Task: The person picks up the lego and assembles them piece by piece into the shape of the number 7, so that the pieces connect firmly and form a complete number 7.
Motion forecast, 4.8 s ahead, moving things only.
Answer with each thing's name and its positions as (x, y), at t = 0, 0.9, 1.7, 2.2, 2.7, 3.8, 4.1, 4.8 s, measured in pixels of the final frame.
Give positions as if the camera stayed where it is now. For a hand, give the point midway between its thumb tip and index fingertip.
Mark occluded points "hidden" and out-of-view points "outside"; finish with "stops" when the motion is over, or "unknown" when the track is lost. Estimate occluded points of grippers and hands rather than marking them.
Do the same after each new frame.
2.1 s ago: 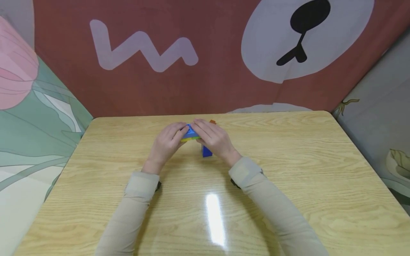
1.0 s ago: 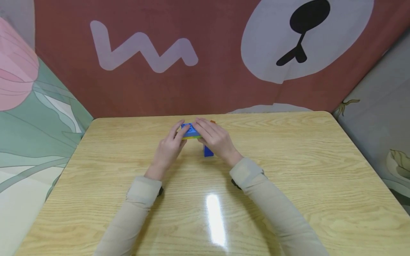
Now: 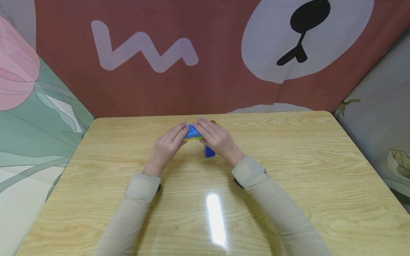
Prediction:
left hand: (190, 134) (191, 134) (191, 133) (194, 132) (193, 132) (191, 133) (180, 130) (175, 128)
right hand: (197, 131) (197, 132) (197, 131) (198, 131) (198, 132) (219, 124) (217, 124) (214, 124)

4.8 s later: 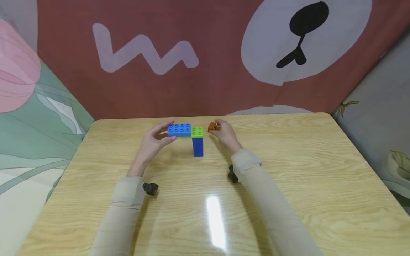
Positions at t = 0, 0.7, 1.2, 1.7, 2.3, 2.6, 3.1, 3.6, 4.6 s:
blue, green and yellow lego assembly: (190, 134) (190, 134) (191, 133) (193, 133) (194, 132) (196, 132) (197, 133) (205, 141) (205, 142)
small orange lego brick: (212, 127) (217, 129) (224, 124) (221, 120) (204, 124) (204, 125) (206, 125) (206, 125) (204, 129)
left hand: (176, 129) (176, 129) (178, 129) (180, 128) (180, 128) (182, 128) (190, 130) (198, 130) (198, 130)
right hand: (214, 126) (219, 127) (228, 122) (224, 115) (205, 121) (203, 122) (204, 123) (205, 123) (206, 131)

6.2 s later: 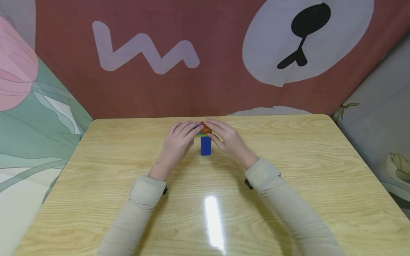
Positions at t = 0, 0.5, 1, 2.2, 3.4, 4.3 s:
blue, green and yellow lego assembly: (205, 142) (205, 142) (197, 133) (199, 133) (206, 139) (208, 148)
small orange lego brick: (206, 129) (206, 128) (206, 127) (209, 127) (209, 131) (209, 138)
left hand: (199, 130) (201, 134) (183, 126) (182, 131) (187, 133) (188, 141)
right hand: (207, 129) (208, 126) (208, 126) (214, 130) (215, 135) (216, 143)

